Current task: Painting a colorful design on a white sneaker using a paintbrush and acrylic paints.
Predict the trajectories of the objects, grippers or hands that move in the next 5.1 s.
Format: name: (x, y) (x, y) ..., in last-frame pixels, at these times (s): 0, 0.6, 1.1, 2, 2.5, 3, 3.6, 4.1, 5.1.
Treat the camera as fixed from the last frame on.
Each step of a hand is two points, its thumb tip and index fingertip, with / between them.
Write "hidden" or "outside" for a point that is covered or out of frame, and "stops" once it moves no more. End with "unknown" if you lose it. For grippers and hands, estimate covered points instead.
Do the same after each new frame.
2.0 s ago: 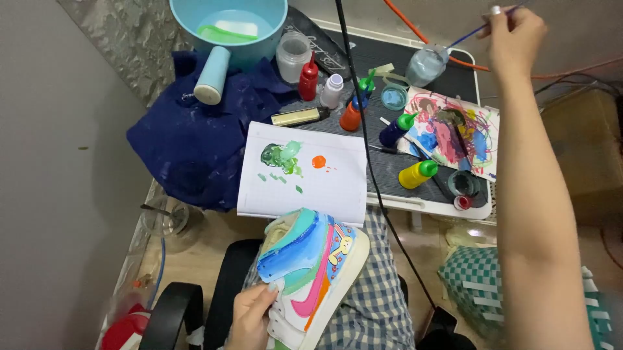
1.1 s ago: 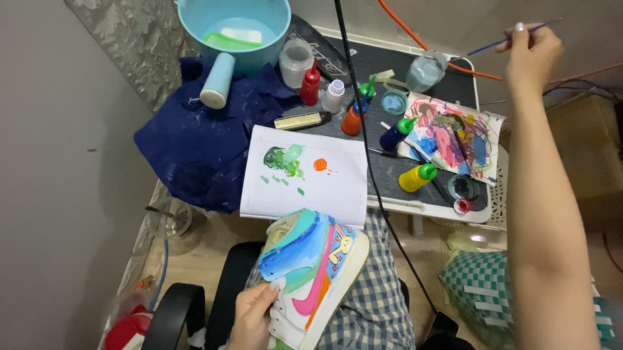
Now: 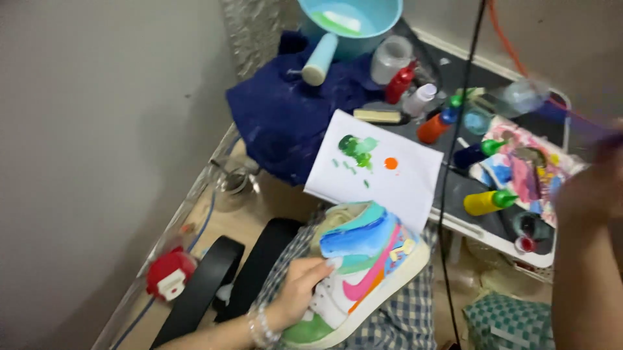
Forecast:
thin blue paintbrush: (582, 121) (336, 108) (349, 89) (407, 140) (409, 144) (470, 139) (557, 91) outside (415, 142)
left hand: (334, 263)/(328, 286) (332, 258)/(321, 283) (331, 256)/(320, 281) (329, 257)/(324, 282) (328, 259)/(332, 278) (328, 258)/(321, 283) (321, 262)/(329, 278) (325, 261)/(337, 275) (330, 263)/(319, 288)
right hand: (606, 142)/(610, 143) (342, 108)/(332, 107) (354, 86)/(347, 86) (419, 134)/(409, 140) (418, 141)/(405, 151) (488, 135)/(474, 144) (566, 82)/(555, 88) outside (426, 136)/(417, 139)

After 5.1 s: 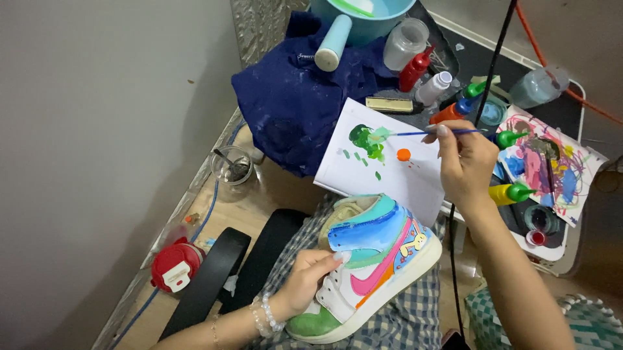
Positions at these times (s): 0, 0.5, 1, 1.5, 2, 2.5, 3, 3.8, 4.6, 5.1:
thin blue paintbrush: (432, 132) (430, 134) (421, 143) (415, 145) (418, 143) (417, 142) (422, 140) (424, 143) (434, 147) (419, 329)
right hand: (444, 126)/(434, 129) (440, 129)/(428, 149) (432, 139)/(418, 146) (423, 141)/(410, 149) (426, 138)/(413, 144) (428, 138)/(414, 150) (434, 137)/(419, 144) (436, 140)/(423, 150) (456, 149)/(442, 153) outside

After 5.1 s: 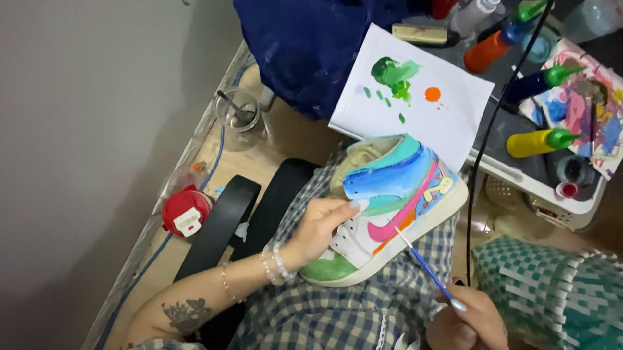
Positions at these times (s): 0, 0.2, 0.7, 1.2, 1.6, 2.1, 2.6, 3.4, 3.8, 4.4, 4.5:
thin blue paintbrush: (434, 278) (434, 287) (433, 291) (425, 286) (425, 284) (425, 287) (425, 280) (426, 285) (425, 288) (432, 283) (420, 287)
right hand: (473, 335)/(459, 300) (459, 325)/(448, 296) (451, 323)/(444, 298) (442, 309)/(433, 292) (441, 305)/(432, 288) (440, 310)/(434, 290) (440, 304)/(433, 283) (441, 309)/(435, 290) (439, 313)/(434, 290) (444, 304)/(436, 284) (436, 303)/(426, 284)

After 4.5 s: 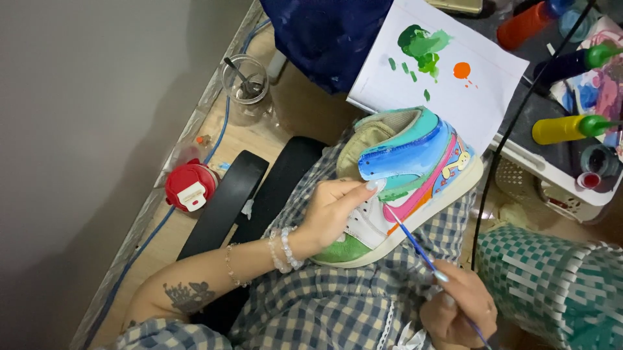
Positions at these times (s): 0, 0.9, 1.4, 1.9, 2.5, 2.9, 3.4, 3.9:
thin blue paintbrush: (436, 273) outside outside (543, 247) (472, 254) (463, 261) (463, 254) (453, 260)
painted high-top sneaker: (399, 187) (394, 191) (384, 202) (397, 189) stops
left hand: (373, 186)/(365, 213) (365, 186)/(350, 209) (361, 189)/(369, 205) (372, 184)/(365, 207) (369, 184)/(372, 203) (370, 183)/(363, 208) (370, 184)/(362, 209) (369, 182)/(353, 209)
right hand: (452, 290)/(442, 271) outside outside (604, 270)/(573, 254) (490, 269)/(474, 258) (484, 272)/(465, 259) (478, 270)/(461, 254) (476, 278)/(459, 263)

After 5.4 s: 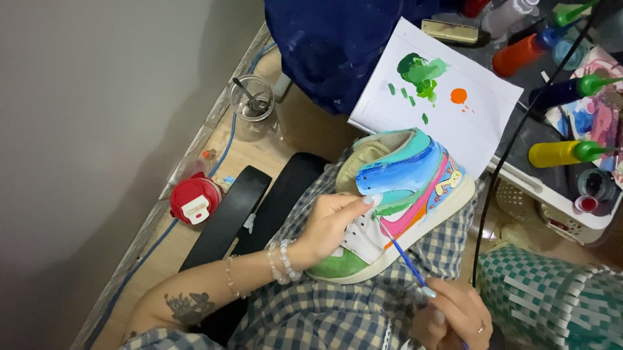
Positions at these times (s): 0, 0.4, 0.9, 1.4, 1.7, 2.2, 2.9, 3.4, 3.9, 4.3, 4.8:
thin blue paintbrush: (422, 284) (424, 283) (415, 286) (415, 291) (428, 290) (439, 276) (448, 283) (462, 293) (458, 271) (469, 264) (477, 265)
left hand: (371, 201)/(374, 222) (370, 200)/(367, 225) (370, 201)/(377, 218) (370, 202)/(367, 225) (371, 202)/(359, 228) (370, 202)/(377, 218) (369, 201)/(349, 228) (370, 200)/(351, 227) (370, 200)/(366, 225) (369, 200)/(376, 217) (370, 201)/(373, 223)
right hand: (439, 307)/(427, 293) (438, 305)/(429, 290) (428, 304)/(420, 293) (431, 305)/(417, 300) (443, 291)/(423, 293) (454, 278)/(440, 269) (461, 277)/(444, 274) (495, 292)/(469, 287) (479, 279)/(462, 265) (496, 278)/(475, 261) (494, 275)/(477, 259)

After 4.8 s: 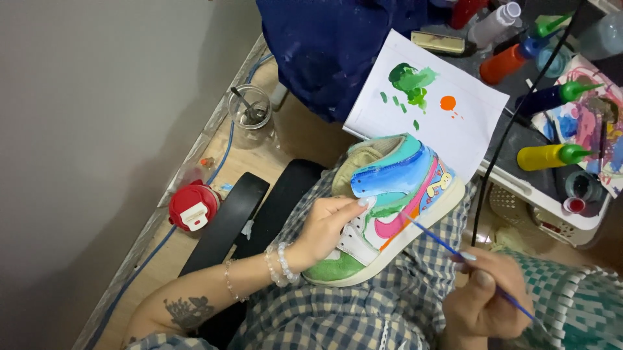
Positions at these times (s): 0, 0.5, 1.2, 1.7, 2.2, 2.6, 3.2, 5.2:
thin blue paintbrush: (469, 262) (450, 265) (458, 268) (465, 258) (462, 266) (472, 261) (476, 246) (599, 234)
left hand: (365, 203)/(368, 224) (364, 202)/(364, 225) (364, 201)/(361, 225) (364, 201)/(361, 224) (364, 201)/(357, 226) (363, 202)/(337, 224) (359, 204)/(351, 223) (362, 200)/(340, 221)
right hand: (485, 271)/(470, 257) (474, 277)/(454, 267) (479, 279)/(460, 266) (481, 268)/(463, 260) (488, 273)/(467, 264) (483, 266)/(464, 266) (492, 257)/(472, 251) (598, 253)/(562, 239)

